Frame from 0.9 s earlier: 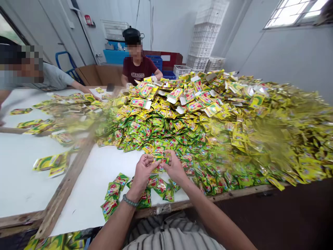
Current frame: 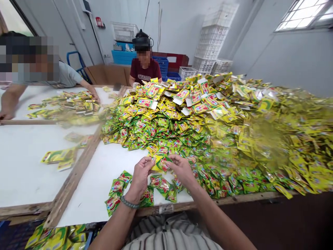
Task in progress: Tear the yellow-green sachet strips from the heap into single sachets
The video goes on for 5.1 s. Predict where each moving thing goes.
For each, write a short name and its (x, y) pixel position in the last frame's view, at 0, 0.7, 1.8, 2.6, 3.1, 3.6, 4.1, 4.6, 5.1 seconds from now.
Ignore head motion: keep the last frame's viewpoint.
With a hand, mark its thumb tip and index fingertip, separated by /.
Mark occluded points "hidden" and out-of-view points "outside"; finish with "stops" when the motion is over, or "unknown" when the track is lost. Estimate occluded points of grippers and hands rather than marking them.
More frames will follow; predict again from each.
small yellow-green carton: (219, 112) (219, 112) hidden (160, 160) (160, 168) (161, 169) (161, 169) (158, 175) (152, 177)
yellow and green sachets: (161, 164) (166, 165) (163, 165) (177, 160) (176, 157) (170, 161) hidden hidden hidden
left hand: (157, 160)/(154, 160) (165, 165)/(159, 161) (162, 163)/(159, 161) (156, 168)/(153, 163) (154, 171)/(152, 167) (153, 170)/(152, 167) (154, 171)/(152, 168) (154, 175)/(155, 172) (158, 179)/(159, 176)

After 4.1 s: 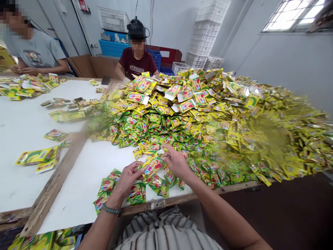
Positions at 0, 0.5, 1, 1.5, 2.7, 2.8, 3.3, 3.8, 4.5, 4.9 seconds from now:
small yellow-green carton: (152, 167) (149, 173) (143, 175) hidden (3, 134) stops
small yellow-green carton: hidden hidden hidden hidden (148, 152) (148, 152) (150, 152) (139, 152) (144, 164) (149, 167)
yellow and green sachets: hidden hidden hidden (154, 150) (152, 165) (153, 167) (171, 165) (149, 152) (162, 147) (159, 155)
left hand: (146, 168)/(144, 165) (146, 173)/(146, 170) (150, 177)/(151, 173) unknown
right hand: (164, 157)/(160, 148) (162, 170)/(155, 158) (147, 175)/(143, 158) (157, 154)/(151, 146) (153, 166)/(154, 161) (154, 170)/(155, 162) (171, 159)/(170, 158) (147, 152)/(148, 148) (159, 149)/(159, 145) (156, 160)/(157, 159)

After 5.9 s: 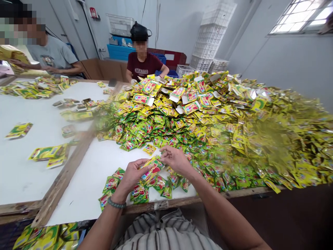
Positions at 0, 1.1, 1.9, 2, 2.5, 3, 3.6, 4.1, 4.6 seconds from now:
small yellow-green carton: (152, 169) hidden (28, 109) stops
small yellow-green carton: (191, 107) (191, 107) (191, 107) (191, 107) (191, 107) (191, 107) (171, 120) (146, 160) (151, 167)
yellow and green sachets: hidden (152, 168) (149, 160) (147, 158) (150, 160) (161, 151) (148, 149) (165, 149) (162, 155)
right hand: (159, 159)/(156, 154) (180, 125)/(176, 119) (171, 150)/(166, 148) (171, 148)/(167, 147) (152, 159)/(153, 154) (160, 149)/(161, 146) (169, 124)/(170, 122) (161, 151)/(161, 147) (162, 156)/(160, 153)

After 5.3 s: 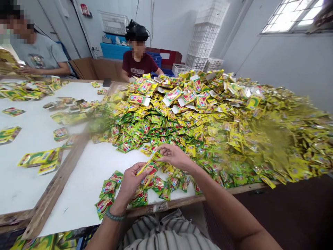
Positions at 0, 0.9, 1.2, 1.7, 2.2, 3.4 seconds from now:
small yellow-green carton: (148, 169) (150, 174) (150, 174) (152, 175) (150, 177) (53, 125)
left hand: (152, 170)/(151, 165) (156, 173)/(155, 164) (157, 174)/(156, 165) (156, 175)/(156, 165) (155, 174)/(156, 167) (109, 128)/(100, 127)
right hand: (156, 162)/(156, 153) (157, 162)/(162, 158) (157, 165)/(161, 165) (159, 169)/(159, 170) (151, 178)/(153, 174) (153, 154)/(153, 148)

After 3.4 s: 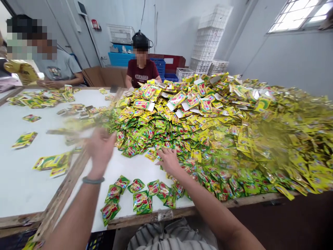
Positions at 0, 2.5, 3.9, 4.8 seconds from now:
small yellow-green carton: (177, 100) (172, 120) (153, 178) (154, 179)
yellow and green sachets: (152, 154) (161, 152) (160, 159) (161, 165)
left hand: (115, 133)/(107, 132) (161, 152)/(162, 154) (154, 173)/(156, 167) (157, 175)/(157, 167)
right hand: (158, 159)/(157, 152) (174, 122)/(173, 125) (156, 162)/(158, 160) (160, 166)/(160, 169)

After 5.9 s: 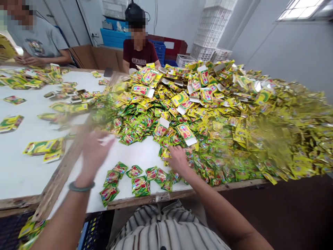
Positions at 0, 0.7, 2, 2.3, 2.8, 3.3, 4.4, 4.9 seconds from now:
small yellow-green carton: (161, 128) (161, 128) (161, 128) (161, 128) (167, 134) (161, 159) (158, 161) (154, 164)
yellow and green sachets: (165, 154) (156, 161) (161, 158) (172, 151) (187, 130) (171, 147) (164, 150) hidden
right hand: (165, 156)/(167, 150) (157, 159)/(160, 159) (164, 152)/(163, 150) (168, 150)/(168, 150) (181, 135)/(180, 133) (166, 150)/(167, 150) (163, 153)/(163, 151) (156, 161)/(155, 158)

